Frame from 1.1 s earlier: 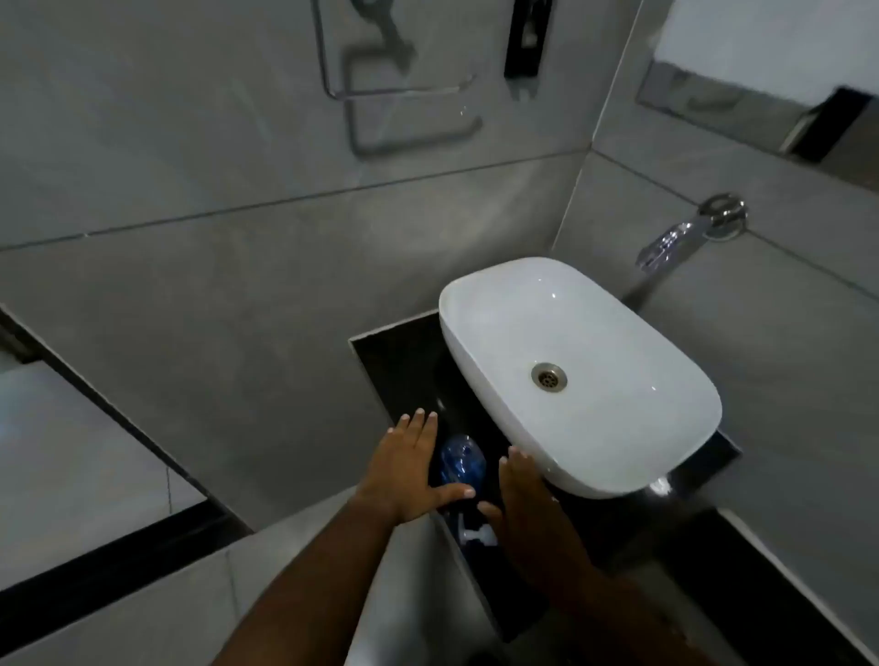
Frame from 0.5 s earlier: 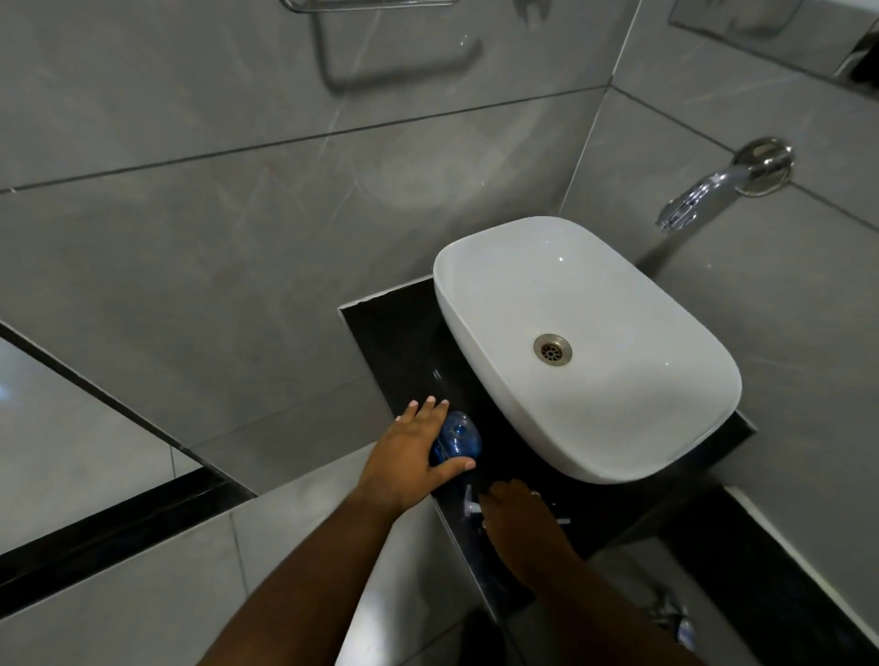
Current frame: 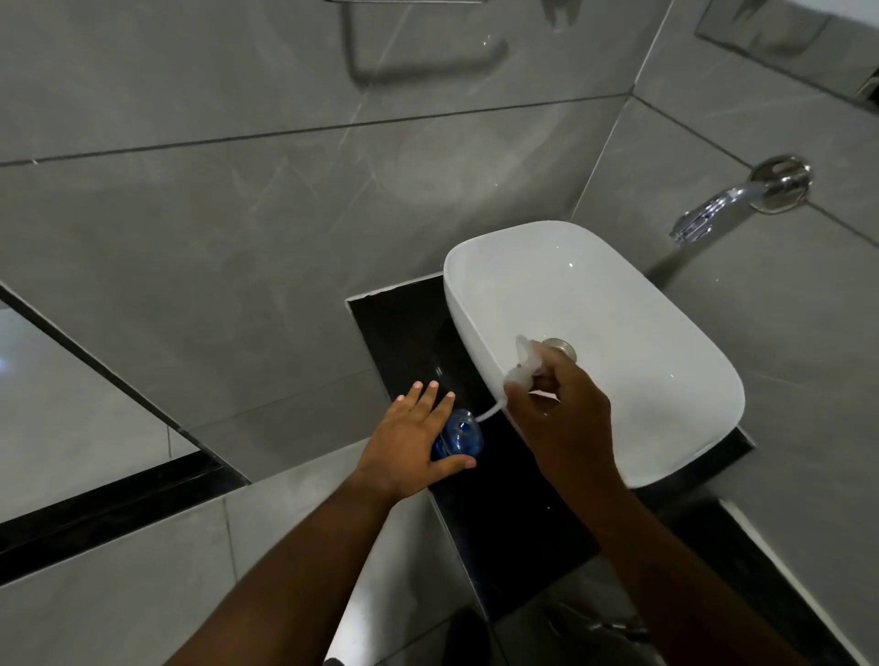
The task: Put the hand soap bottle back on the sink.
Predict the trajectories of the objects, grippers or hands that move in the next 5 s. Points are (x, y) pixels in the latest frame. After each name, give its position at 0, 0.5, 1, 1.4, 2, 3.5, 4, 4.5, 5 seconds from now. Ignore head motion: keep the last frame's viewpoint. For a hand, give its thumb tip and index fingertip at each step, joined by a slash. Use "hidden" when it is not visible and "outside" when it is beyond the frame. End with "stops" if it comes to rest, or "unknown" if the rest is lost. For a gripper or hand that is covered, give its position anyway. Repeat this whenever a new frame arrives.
white soap pump with tube: (525, 365) (479, 402) (463, 416) stops
right hand: (508, 378)/(530, 347) (469, 410)/(485, 369) (457, 425)/(470, 374) (454, 434)/(469, 417) (467, 433)/(474, 436) (462, 436)/(465, 428) (452, 434)/(466, 428) (454, 433)/(465, 426) (456, 432)/(458, 422)

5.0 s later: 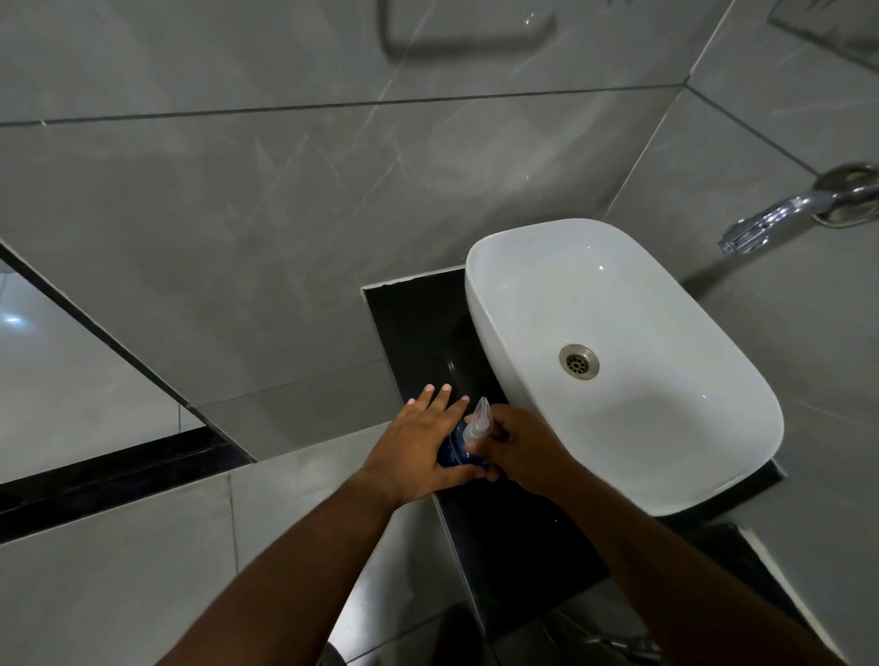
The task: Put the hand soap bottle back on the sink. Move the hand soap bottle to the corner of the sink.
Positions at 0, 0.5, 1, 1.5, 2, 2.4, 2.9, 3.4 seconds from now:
blue hand soap bottle: (460, 448) (461, 448) (459, 445) (468, 446) (465, 449) (463, 446) (432, 385) (383, 298)
white soap pump with tube: (478, 423) (479, 422) (476, 423) (478, 421) (472, 432) (474, 429) (440, 364) (386, 272)
left hand: (485, 468)/(465, 392) (482, 467)/(468, 394) (481, 468)/(469, 396) (480, 469)/(468, 395) (481, 468)/(468, 393) (485, 473)/(459, 409) (453, 400)/(430, 359) (395, 304)/(381, 276)
right hand: (468, 439)/(470, 428) (464, 443)/(470, 432) (463, 441)/(472, 431) (468, 415)/(497, 431) (481, 427)/(479, 411) (482, 448)/(486, 407) (451, 383)/(442, 380) (396, 289)/(392, 292)

